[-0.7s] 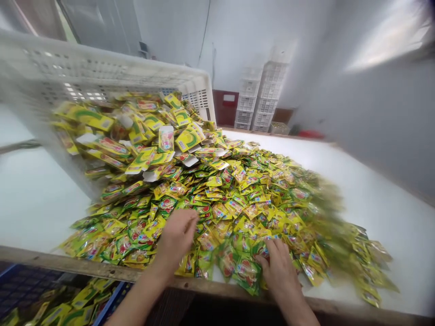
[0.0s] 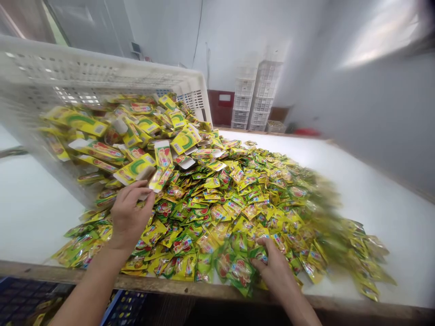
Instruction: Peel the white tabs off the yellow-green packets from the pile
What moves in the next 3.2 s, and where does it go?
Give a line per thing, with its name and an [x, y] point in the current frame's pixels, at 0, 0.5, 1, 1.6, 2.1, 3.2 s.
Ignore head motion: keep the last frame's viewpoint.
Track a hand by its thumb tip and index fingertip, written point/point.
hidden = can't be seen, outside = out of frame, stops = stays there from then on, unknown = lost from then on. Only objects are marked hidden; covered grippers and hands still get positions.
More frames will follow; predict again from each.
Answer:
yellow-green carton: hidden hidden [218, 211] [229, 248] [221, 255] [219, 264]
yellow-green carton: hidden [196, 200] [200, 194] [207, 229] stops
yellow-green carton: [160, 178] [150, 184] stops
small yellow-green packet: [258, 254] [285, 249] [277, 225] [240, 239] hidden hidden
left hand: [153, 195]/[154, 193] [190, 235]/[219, 218] [219, 223]/[220, 192] [235, 252]/[222, 224] [228, 257]/[226, 240] [213, 251]/[222, 242]
right hand: [260, 258]/[258, 245] [278, 245]/[281, 240] [270, 223]/[270, 218] [239, 237]/[238, 240] [222, 250]/[215, 238] [232, 248]/[228, 245]

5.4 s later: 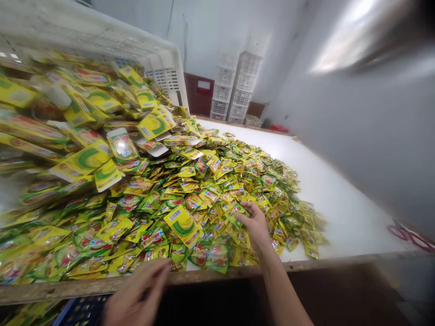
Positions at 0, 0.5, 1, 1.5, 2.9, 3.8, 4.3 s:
yellow-green carton: [182, 225] [182, 225] [182, 225] [182, 225] [184, 216] [194, 244] [189, 244]
small yellow-green packet: [238, 216] [240, 223] [225, 228] [227, 235] [241, 213] [200, 230] hidden
left hand: [168, 274]/[170, 262] [225, 225]/[223, 222] [217, 227]/[213, 225] [222, 235]/[220, 231] [193, 224]/[191, 208] [202, 251]/[206, 234] [196, 250]/[197, 233]
right hand: [236, 213]/[241, 206] [246, 220]/[248, 216] [227, 232]/[230, 223] [227, 241]/[227, 227] [240, 214]/[240, 210] [203, 234]/[198, 235] [187, 256]/[188, 249]

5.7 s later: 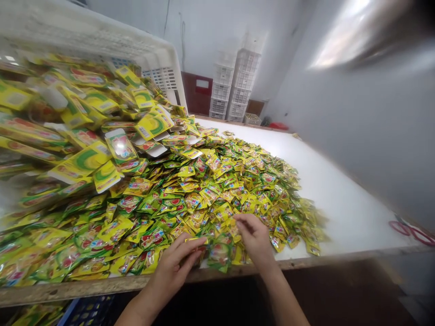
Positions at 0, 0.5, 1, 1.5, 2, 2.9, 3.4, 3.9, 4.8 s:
yellow-green carton: [107, 176] [107, 176] [107, 176] [101, 178] [200, 240] [198, 251] [197, 247] [204, 255] [199, 253]
small yellow-green packet: hidden [246, 234] [224, 213] [220, 228] [209, 216] [199, 239] hidden hidden hidden
left hand: [199, 250]/[208, 240] [155, 249]/[161, 234] [114, 236]/[115, 226] [90, 186]/[106, 170] [200, 240]/[204, 234] [204, 253]/[207, 239] [203, 252]/[206, 238] [200, 249]/[205, 238] [199, 255]/[205, 248]
right hand: [235, 223]/[229, 222] [241, 232]/[244, 230] [223, 214]/[227, 208] [219, 229]/[221, 232] [208, 221]/[205, 216] [206, 239]/[198, 239] [192, 261]/[197, 257] [207, 249]/[204, 245] [211, 253]/[203, 245]

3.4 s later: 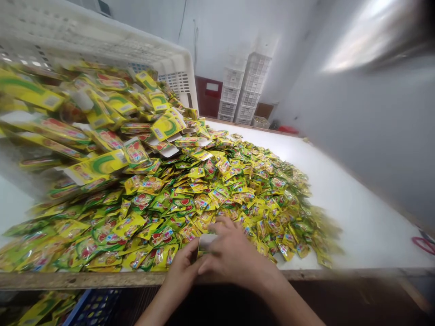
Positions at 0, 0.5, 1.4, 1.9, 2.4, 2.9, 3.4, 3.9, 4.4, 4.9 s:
yellow-green carton: [206, 249] [212, 258] [208, 255] hidden hidden hidden hidden hidden hidden hidden
yellow-green carton: [99, 167] [99, 167] [99, 167] [99, 167] [99, 167] [91, 167] [112, 188] [215, 259] [223, 239] [212, 246]
small yellow-green packet: hidden hidden hidden [243, 236] [209, 246] [201, 249] [205, 248] [242, 229] [230, 224] [213, 236]
left hand: [212, 255]/[214, 241] [209, 251]/[214, 240] [207, 258]/[213, 251] unknown
right hand: [202, 263]/[206, 259] [216, 252]/[212, 248] [220, 256]/[212, 248] [244, 232]/[247, 225] [210, 246]/[220, 245] [204, 249]/[211, 243] [205, 251]/[208, 249] [243, 230]/[245, 232] [230, 227]/[226, 223] [222, 240]/[215, 237]

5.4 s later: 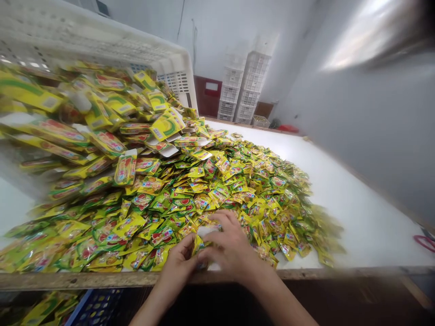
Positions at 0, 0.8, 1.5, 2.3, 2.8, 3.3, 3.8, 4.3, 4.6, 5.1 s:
yellow-green carton: [126, 168] [126, 168] [126, 168] [126, 168] [126, 168] [126, 168] [168, 190] [213, 240] [209, 246] [205, 255]
small yellow-green packet: hidden hidden hidden [237, 205] [224, 223] [211, 241] [234, 212] [218, 234] hidden hidden
left hand: [208, 251]/[208, 237] [198, 241]/[200, 233] [203, 254]/[213, 242] unknown
right hand: [202, 252]/[201, 246] [205, 239]/[201, 236] [220, 226]/[215, 230] [242, 203]/[236, 202] [216, 219]/[214, 217] [218, 239]/[213, 238] [225, 215]/[224, 212] [219, 238]/[215, 239] [210, 239]/[210, 240] [207, 250]/[208, 250]

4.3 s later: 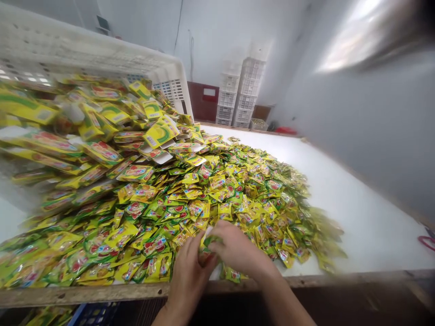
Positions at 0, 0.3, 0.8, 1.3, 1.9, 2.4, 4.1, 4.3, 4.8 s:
yellow-green carton: [205, 248] [202, 254] [199, 264] [198, 257] [199, 258] [199, 257] hidden hidden hidden
yellow-green carton: [136, 173] [136, 173] [136, 173] [136, 173] [136, 173] [136, 173] [136, 173] [133, 175] [188, 230]
left hand: [212, 252]/[206, 233] [210, 259]/[211, 244] [196, 258]/[206, 243] [198, 242]/[200, 233] [200, 244]/[202, 240] [201, 243]/[203, 236] [108, 230]/[112, 221] [131, 185]/[142, 174] [177, 225]/[195, 216]
right hand: [214, 245]/[209, 247] [204, 246]/[204, 247] [201, 259]/[202, 258] [203, 242]/[203, 239] [203, 248]/[205, 241] [202, 243]/[205, 243] [242, 242]/[236, 243] [251, 254]/[238, 252] [243, 245]/[240, 238]

